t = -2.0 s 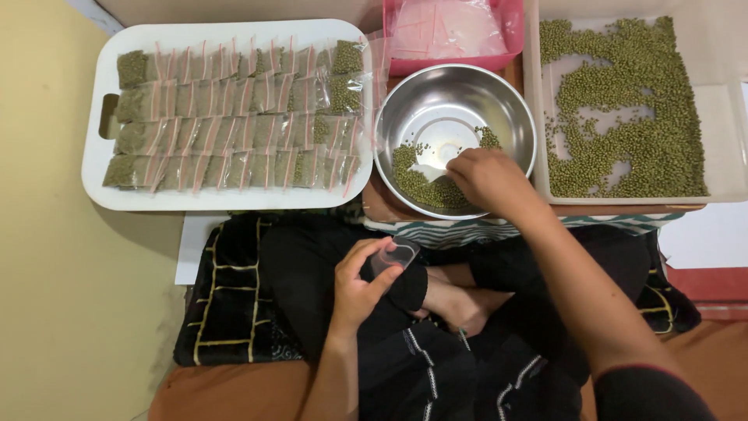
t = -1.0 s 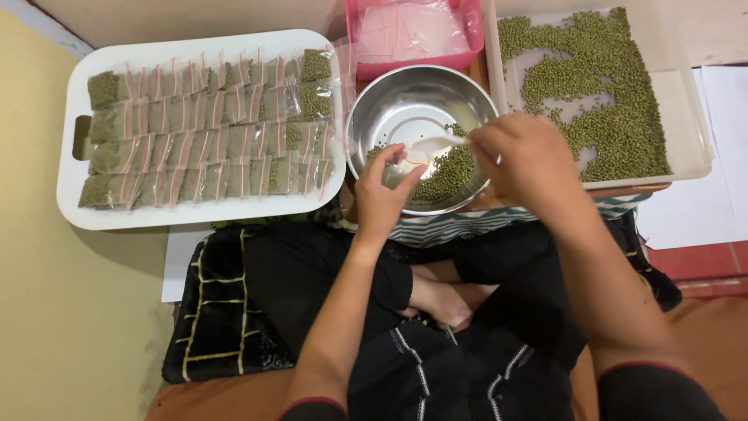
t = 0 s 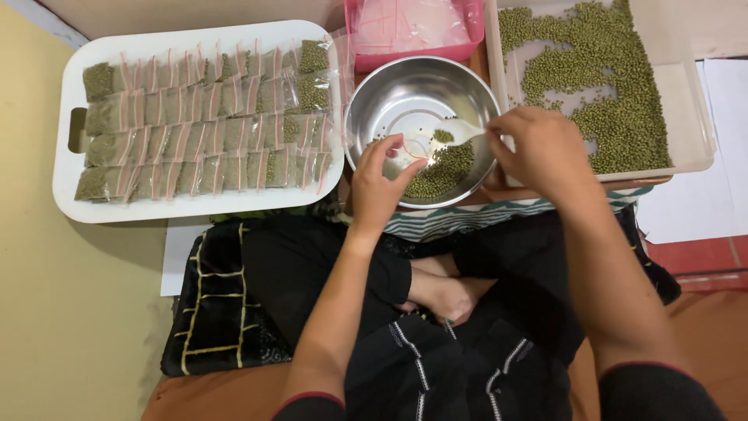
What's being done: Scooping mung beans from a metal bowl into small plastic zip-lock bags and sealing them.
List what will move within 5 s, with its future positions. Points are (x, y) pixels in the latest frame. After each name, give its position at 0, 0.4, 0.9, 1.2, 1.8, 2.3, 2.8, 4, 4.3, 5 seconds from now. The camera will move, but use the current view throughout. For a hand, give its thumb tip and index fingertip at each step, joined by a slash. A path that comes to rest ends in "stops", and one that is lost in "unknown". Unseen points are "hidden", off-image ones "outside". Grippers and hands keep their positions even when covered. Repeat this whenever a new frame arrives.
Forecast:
white plastic spoon: (467, 131) (456, 116) (431, 171) (455, 147) (467, 121) (448, 162) (441, 143) (450, 133) (457, 112) (455, 147)
small clear zip-lock bag: (404, 156) (396, 152) (385, 154) (397, 155) (398, 152) (398, 154) (406, 161) (405, 158) (391, 151) (398, 153)
left hand: (429, 164)/(401, 136) (418, 156)/(387, 131) (409, 153)/(376, 131) (422, 162)/(390, 134) (421, 157)/(391, 132) (421, 161)/(392, 135) (430, 167)/(403, 139) (427, 167)/(399, 137) (412, 155)/(382, 131) (418, 160)/(392, 133)
right hand: (492, 136)/(496, 128) (479, 122)/(481, 115) (443, 176)/(440, 169) (479, 152)/(480, 143) (490, 126)/(494, 121) (464, 167)/(465, 158) (465, 145)/(465, 136) (473, 140)/(475, 129) (477, 122)/(477, 113) (476, 152)/(478, 144)

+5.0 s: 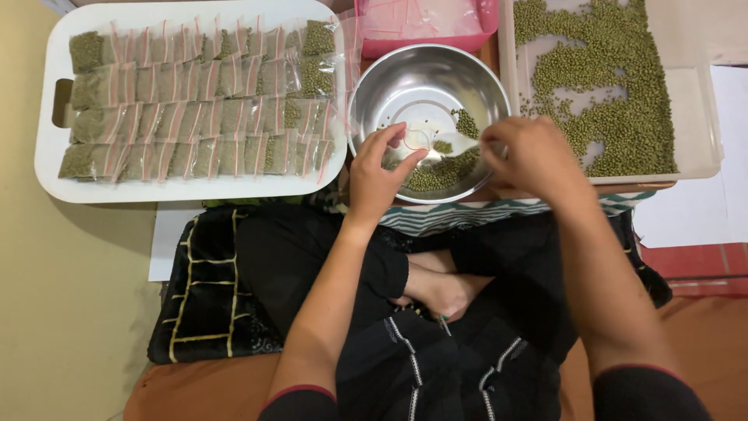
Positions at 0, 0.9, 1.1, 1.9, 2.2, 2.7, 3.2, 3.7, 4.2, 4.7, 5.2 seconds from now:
white plastic spoon: (465, 143) (438, 169) (444, 168) (478, 118) (451, 172) (480, 126) (470, 144) (475, 148) (469, 121) (445, 170) (479, 114)
small clear zip-lock bag: (408, 146) (389, 142) (396, 141) (406, 143) (406, 145) (422, 152) (409, 146) (410, 147) (418, 149) (395, 146) (413, 146)
left hand: (429, 154)/(403, 125) (412, 136)/(380, 118) (419, 145)/(386, 123) (428, 151)/(398, 125) (427, 153)/(399, 127) (441, 162)/(416, 131) (431, 154)/(402, 129) (431, 155)/(403, 129) (439, 162)/(414, 130) (415, 143)/(385, 127) (430, 157)/(402, 131)
right hand: (487, 149)/(488, 140) (456, 168)/(453, 165) (459, 173)/(459, 167) (496, 126)/(498, 122) (462, 176)/(468, 172) (502, 132)/(505, 124) (489, 152)/(492, 146) (491, 155)/(497, 148) (500, 126)/(500, 117) (456, 174)/(460, 172) (506, 115)/(505, 108)

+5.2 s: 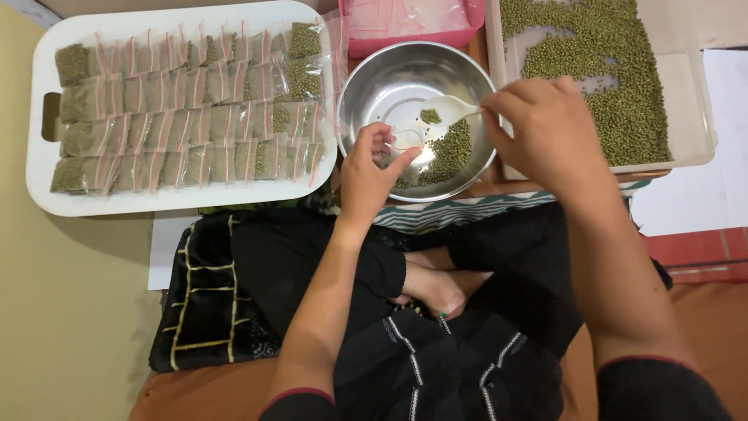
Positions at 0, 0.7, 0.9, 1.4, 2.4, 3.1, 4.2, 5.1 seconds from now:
white plastic spoon: (464, 110) (427, 167) (442, 155) (433, 126) (465, 126) (433, 169) (430, 150) (451, 115)
small clear zip-lock bag: (400, 145) (382, 140) (384, 141) (399, 150) (393, 144) (388, 147) (380, 145) (401, 151)
left hand: (418, 155)/(389, 130) (402, 141)/(364, 127) (406, 141)/(367, 127) (424, 154)/(389, 134) (416, 150)/(384, 125) (412, 153)/(379, 127) (403, 148)/(367, 133) (421, 157)/(390, 136)
right hand: (491, 110)/(489, 102) (442, 168)/(443, 167) (458, 158)/(460, 154) (462, 124)/(460, 121) (490, 130)/(492, 123) (450, 171)/(452, 167) (451, 149)/(453, 147) (474, 124)/(470, 113)

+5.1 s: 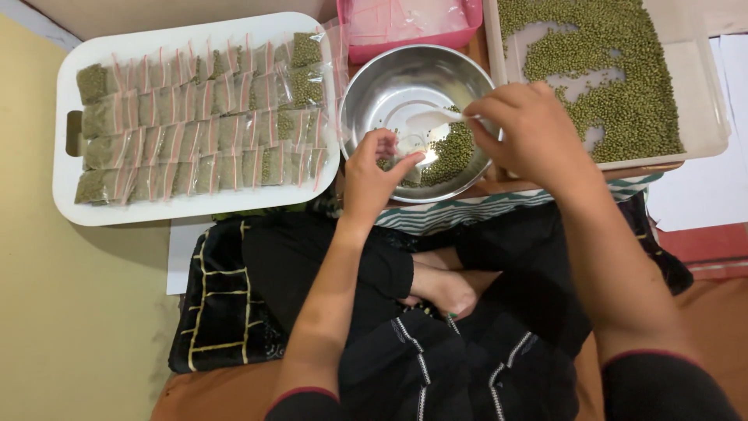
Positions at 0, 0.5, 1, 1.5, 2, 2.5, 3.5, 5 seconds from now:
white plastic spoon: (450, 116) (441, 154) stops
small clear zip-lock bag: (403, 153) (411, 161) (437, 183) (458, 262) (449, 266) (441, 278) (433, 265) (313, 115)
left hand: (423, 158)/(392, 139) (422, 156)/(380, 163) (433, 203)/(431, 188) (450, 273)/(454, 268) (438, 275)/(442, 266) (434, 277)/(430, 267) (465, 293)/(443, 263) (357, 119)/(328, 117)
right hand: (474, 124)/(470, 113) (444, 161)/(444, 143) (448, 198)/(446, 196) (459, 264)/(454, 259) (461, 271)/(459, 261) (465, 274)/(463, 265) (451, 265)/(451, 258) (468, 265)/(466, 258)

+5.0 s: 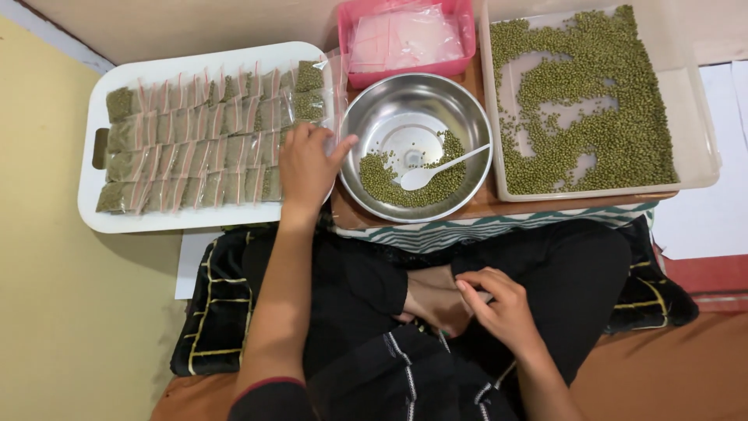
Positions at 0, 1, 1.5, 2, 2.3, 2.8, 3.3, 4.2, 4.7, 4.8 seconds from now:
small clear zip-lock bag: hidden (382, 26) (394, 137) (437, 212) (424, 202) (396, 203) (404, 206) (411, 226) (414, 256) (413, 256)
left hand: (356, 140)/(329, 138) (380, 31)/(380, 33) (386, 136)/(380, 119) (432, 230)/(431, 213) (412, 216)/(414, 208) (427, 215)/(421, 210) (429, 233)/(418, 232) (403, 238)/(396, 198) (424, 278)/(425, 234) (424, 277)/(419, 233)
right hand: (461, 288)/(459, 281) (447, 272)/(445, 273) (448, 278)/(447, 281) (452, 207)/(457, 198) (434, 194)/(444, 173) (418, 227)/(416, 210) (437, 207)/(439, 206) (448, 239)/(430, 241) (422, 267)/(426, 259) (427, 260)/(419, 252)

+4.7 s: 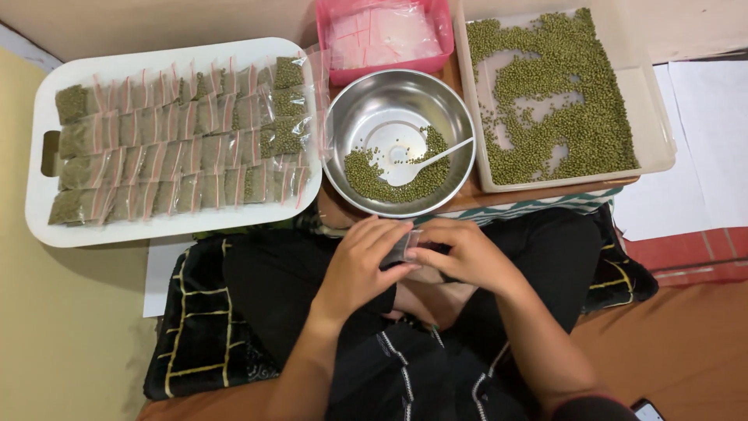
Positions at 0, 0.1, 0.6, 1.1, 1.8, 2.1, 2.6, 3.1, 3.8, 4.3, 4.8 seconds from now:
white plastic spoon: (422, 165) (422, 165) (422, 165) (415, 161) (401, 151) (426, 117) (426, 104) (404, 171) (414, 126) (398, 179) (437, 123)
small clear zip-lock bag: (403, 247) (403, 246) (393, 244) (354, 235) (358, 146) (372, 147) (367, 147) (367, 144) (374, 152) (364, 143) (373, 150)
left hand: (414, 268)/(414, 223) (414, 267)/(408, 223) (403, 265)/(391, 225) (373, 244)/(350, 209) (378, 144)/(351, 124) (397, 150)/(366, 127) (391, 151)/(361, 127) (382, 147)/(359, 123) (391, 155)/(367, 131) (379, 145)/(353, 122) (389, 152)/(363, 128)
right hand: (412, 258)/(415, 250) (417, 250)/(408, 242) (424, 247)/(416, 236) (425, 164)/(427, 154) (411, 156)/(412, 154) (449, 123)/(449, 118) (445, 111)/(443, 102) (418, 176)/(415, 171) (434, 127)/(430, 120) (414, 182)/(409, 177) (462, 128)/(459, 121)

